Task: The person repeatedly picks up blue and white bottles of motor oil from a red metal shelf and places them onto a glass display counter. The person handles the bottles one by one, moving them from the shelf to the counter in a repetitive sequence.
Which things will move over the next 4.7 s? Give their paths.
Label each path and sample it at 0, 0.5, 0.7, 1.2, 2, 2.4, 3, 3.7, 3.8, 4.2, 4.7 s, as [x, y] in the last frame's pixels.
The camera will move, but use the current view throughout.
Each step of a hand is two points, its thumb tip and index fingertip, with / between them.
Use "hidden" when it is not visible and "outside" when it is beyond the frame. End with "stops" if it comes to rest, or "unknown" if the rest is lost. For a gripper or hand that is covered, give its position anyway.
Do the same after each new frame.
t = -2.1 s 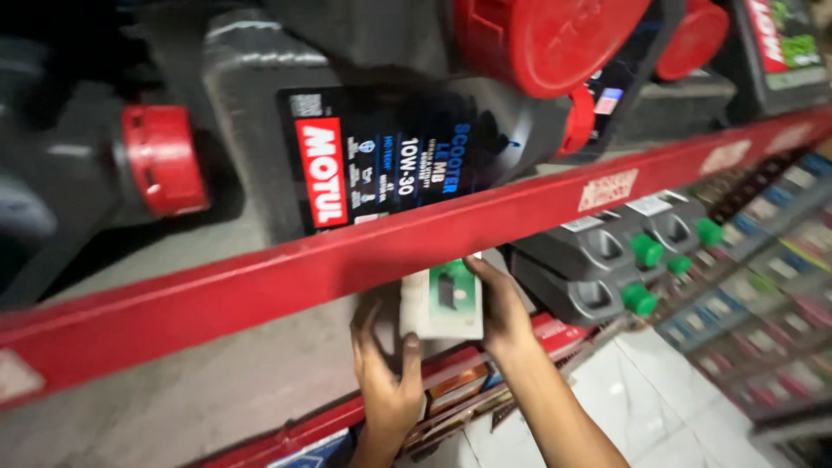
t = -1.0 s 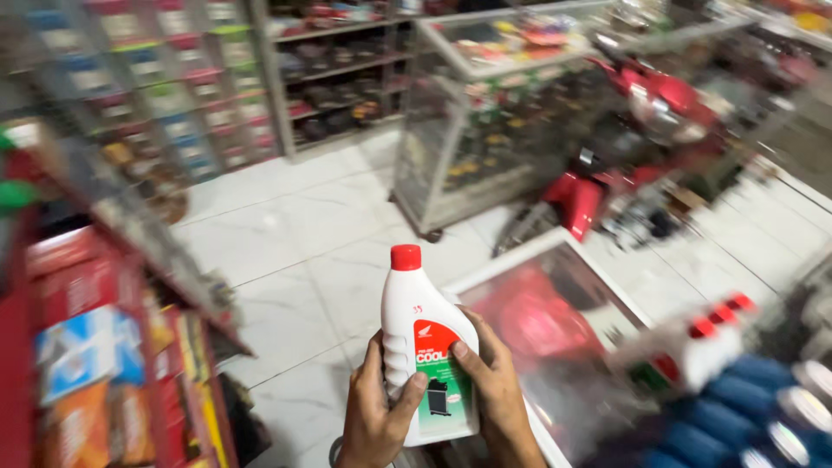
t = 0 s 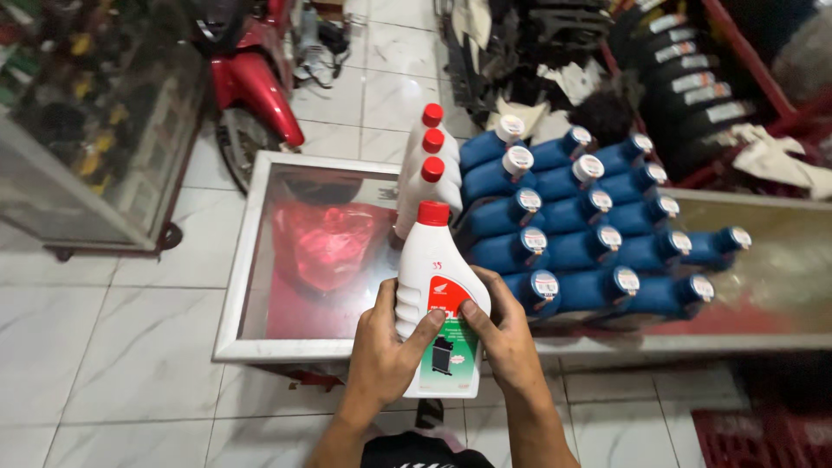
white coolant bottle with red cap: [439, 309] [411, 293] [401, 293] [420, 261] [431, 209] stops
left hand: [443, 310]/[424, 286] [400, 313]/[395, 270] [398, 312]/[383, 269] [419, 287]/[393, 234] [401, 278]/[384, 246] [296, 376]/[278, 368] outside outside outside outside outside
right hand: [464, 302]/[462, 273] [416, 313]/[429, 270] [406, 313]/[425, 271] [400, 318]/[426, 289] [403, 297]/[403, 280] [281, 322]/[269, 310] outside unknown

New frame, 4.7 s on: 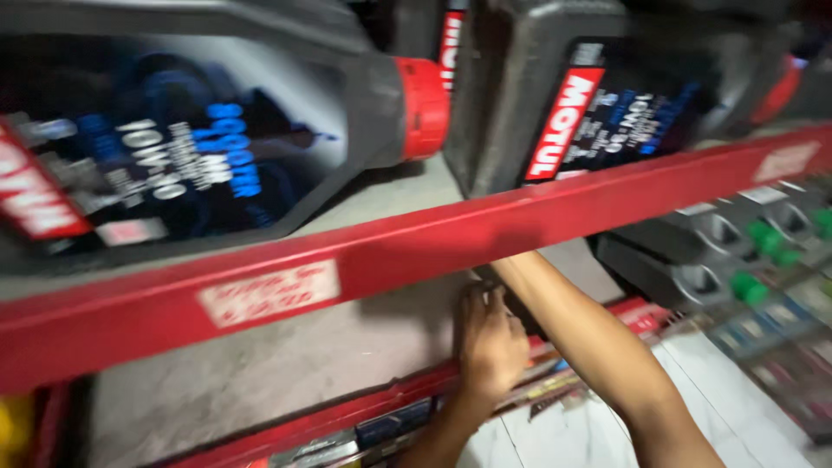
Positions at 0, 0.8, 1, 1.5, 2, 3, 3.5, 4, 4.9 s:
left hand: [508, 319]/[499, 291] outside outside outside outside outside outside [561, 320]/[551, 291] [526, 332]/[504, 290]
right hand: [481, 190]/[476, 190] outside outside outside outside outside outside [586, 239]/[579, 217] [519, 188]/[522, 176]

